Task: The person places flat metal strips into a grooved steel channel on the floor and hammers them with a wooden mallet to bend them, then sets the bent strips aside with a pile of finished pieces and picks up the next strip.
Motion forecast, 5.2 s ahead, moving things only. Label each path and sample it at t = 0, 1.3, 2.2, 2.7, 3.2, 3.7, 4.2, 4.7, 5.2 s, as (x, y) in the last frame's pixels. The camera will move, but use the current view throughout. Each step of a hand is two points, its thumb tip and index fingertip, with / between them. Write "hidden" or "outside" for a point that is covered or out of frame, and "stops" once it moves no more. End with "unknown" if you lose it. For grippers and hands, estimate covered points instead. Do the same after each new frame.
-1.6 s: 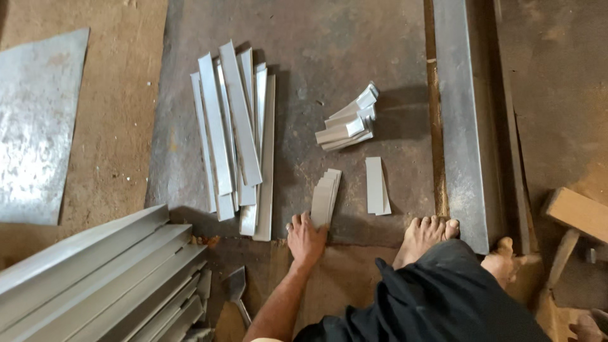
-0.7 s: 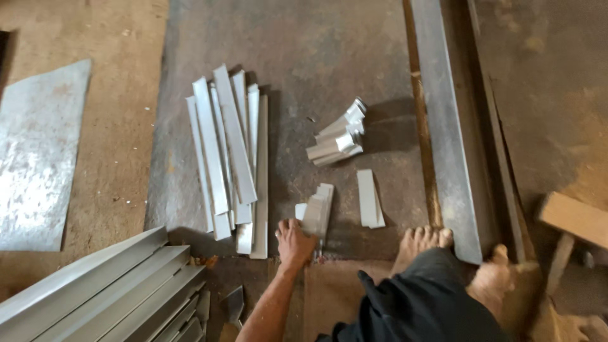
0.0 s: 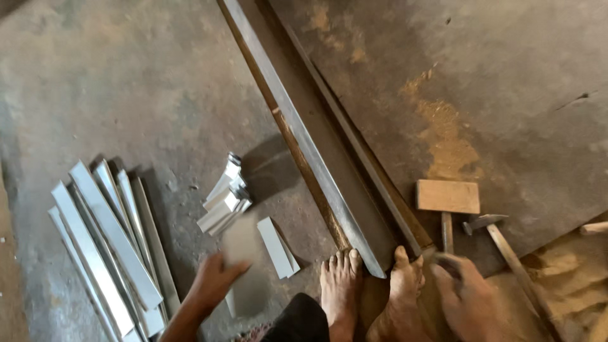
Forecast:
small bunch of short metal strips: (243, 258) (331, 229) (268, 257) (286, 251) (281, 253) (303, 225) (338, 210) (361, 204) (338, 219)
short flat metal strip: hidden hidden (297, 226) (310, 208) stops
short flat metal strip: hidden hidden hidden (289, 233) (293, 220) stops
left hand: (247, 261)/(242, 260) (303, 185)/(314, 186) (232, 225)/(248, 217) (256, 219)/(267, 208) (247, 216)/(258, 220) (283, 200)/(298, 212) (326, 194)/(337, 213) (357, 207)/(352, 202) (324, 189)/(335, 179)
right hand: (439, 269)/(443, 259) (344, 275)/(351, 235) (308, 259)/(321, 240) (307, 263)/(309, 259) (298, 275)/(302, 255) (330, 268)/(323, 233) (354, 245)/(353, 223) (369, 219)/(357, 202) (354, 252)/(352, 242)

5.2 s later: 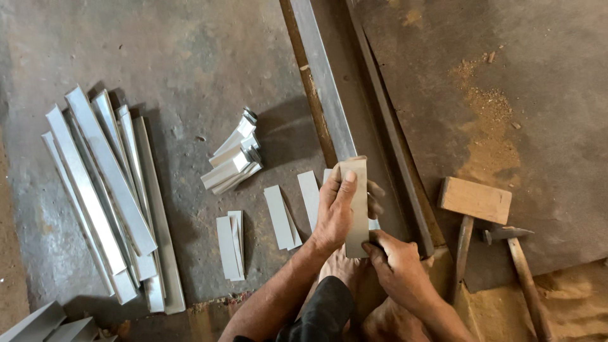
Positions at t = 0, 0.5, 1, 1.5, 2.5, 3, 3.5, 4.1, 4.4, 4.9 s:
small bunch of short metal strips: (356, 207) (355, 215) (346, 218) (334, 217) (313, 211) (339, 207) (359, 201) (358, 204) (347, 207) (293, 220)
short flat metal strip: hidden hidden hidden hidden (289, 228) (210, 232) (208, 229) (214, 229) stops
narrow short metal strips: (237, 244) (237, 244) (237, 244) (237, 244) (237, 244) (237, 244) (237, 244) (231, 239) (234, 234) (268, 248)
left hand: (350, 173)/(363, 163) (336, 181)/(351, 164) (342, 206)/(342, 168) (312, 196)/(324, 179) (298, 208)/(299, 203) (174, 229)/(174, 229) (234, 247)/(212, 250) (240, 244)/(215, 246) (244, 242)/(223, 241) (284, 228)/(283, 233)
right hand: (366, 244)/(365, 233) (357, 274)/(372, 227) (350, 271)/(363, 236) (343, 242)/(347, 234) (323, 229)/(323, 227) (344, 232)/(343, 228) (361, 229)/(364, 226) (360, 230)/(359, 228) (358, 229)/(349, 231) (312, 247)/(312, 235)

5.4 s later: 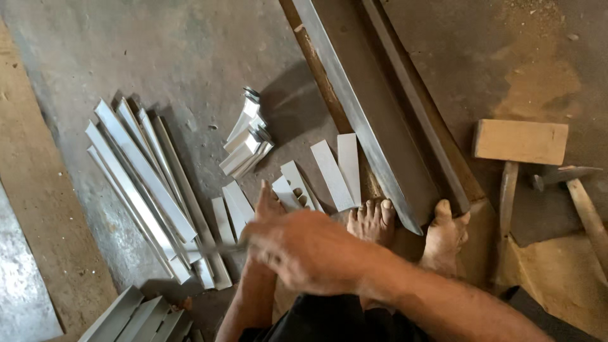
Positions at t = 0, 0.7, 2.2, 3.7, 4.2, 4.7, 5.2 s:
wooden mallet: (521, 147) (521, 147) (521, 147) (541, 140) (546, 150) outside outside
small bunch of short metal strips: (223, 249) (343, 188) (356, 144) (362, 110) stops
left hand: (265, 188)/(292, 192) (320, 154)/(322, 129) (342, 118)/(346, 137) (343, 83)/(350, 105) stops
right hand: (268, 256)/(257, 255) (363, 205)/(364, 192) (390, 191)/(405, 149) (507, 207)/(503, 214) (431, 159)/(437, 157) (525, 119)/(515, 120) (449, 106)/(437, 117)

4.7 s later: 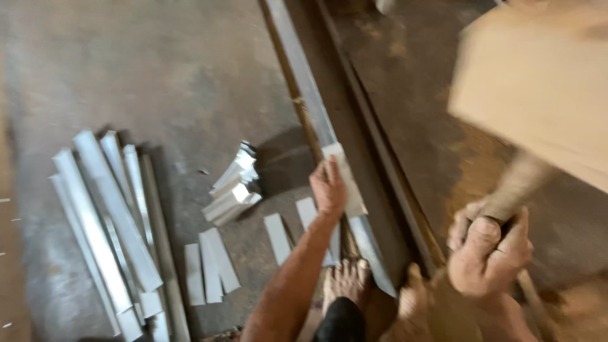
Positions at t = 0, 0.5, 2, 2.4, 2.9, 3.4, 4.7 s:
wooden mallet: (537, 100) (499, 121) (443, 111) (452, 148) (445, 195) (445, 195) (590, 97)
small bunch of short metal strips: (346, 180) (346, 179) (342, 179) (343, 193) (385, 226) (339, 184) (348, 180)
left hand: (330, 158)/(335, 174) (331, 156)/(333, 176) (327, 154)/(329, 172) (337, 163)/(335, 185) (354, 203)/(379, 221) (324, 151)/(331, 160) (328, 151)/(338, 170)
right hand: (477, 213)/(470, 211) (420, 191)/(410, 197) (421, 199)/(410, 207) (447, 216)/(439, 218) (429, 241)/(427, 235) (448, 246)/(470, 228) (465, 202)/(443, 202)

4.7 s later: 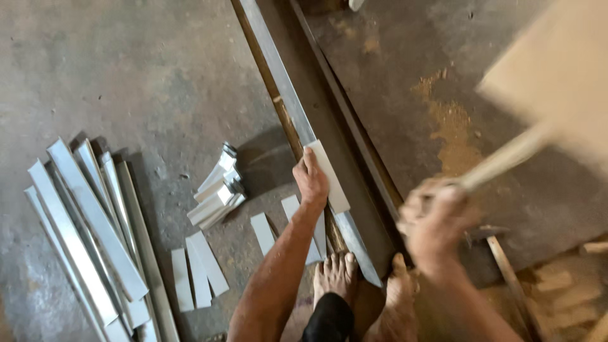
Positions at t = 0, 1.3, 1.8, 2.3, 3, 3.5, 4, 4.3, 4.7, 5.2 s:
wooden mallet: (556, 81) (550, 157) (378, 179) (549, 134) (544, 148) (400, 217) (462, 150) (411, 192) (420, 205) (409, 148)
small bunch of short metal strips: (330, 177) (328, 179) (325, 179) (331, 188) (329, 192) (336, 192) (330, 164) (330, 165) (335, 176) (329, 164)
left hand: (308, 148)/(320, 167) (306, 148)/(320, 162) (307, 148)/(316, 163) (311, 157)/(319, 176) (312, 161)/(319, 174) (336, 167)/(323, 173) (321, 149)/(319, 143) (322, 149)/(318, 145) (336, 178)/(329, 179) (340, 190)/(340, 202)
right hand: (443, 191)/(423, 192) (451, 261)/(443, 269) (402, 246)/(400, 248) (456, 213)/(436, 226) (448, 230)/(439, 226) (426, 297)/(436, 295) (473, 263)/(474, 270) (422, 263)/(431, 247) (433, 281)/(443, 281) (433, 242)/(437, 247)

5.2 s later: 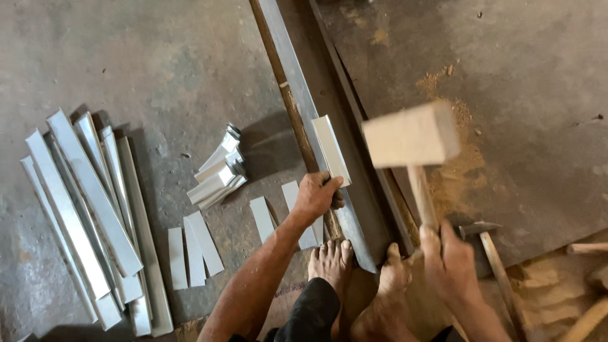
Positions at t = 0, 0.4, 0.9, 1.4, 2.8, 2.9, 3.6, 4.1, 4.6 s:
wooden mallet: (410, 141) (362, 101) (417, 99) (400, 124) (420, 200) (428, 167) (421, 170) (591, 139) (433, 177)
small bunch of short metal strips: (331, 152) (331, 152) (349, 182) (343, 244) (333, 196) (332, 197) (326, 197) (346, 182) (347, 183)
left hand: (340, 177)/(339, 190) (341, 178)/(338, 192) (339, 215)/(334, 216) (325, 260)/(327, 246) (333, 197)/(335, 192) (332, 196)/(334, 190) (319, 196)/(309, 196) (333, 183)/(329, 181) (335, 183)/(333, 179)
right hand: (427, 232)/(431, 237) (373, 176)/(387, 174) (400, 204)/(409, 209) (366, 223)/(380, 218) (416, 264)/(418, 264) (404, 261)/(404, 260) (434, 245)/(430, 262) (521, 274)/(509, 272) (421, 258)/(427, 255)

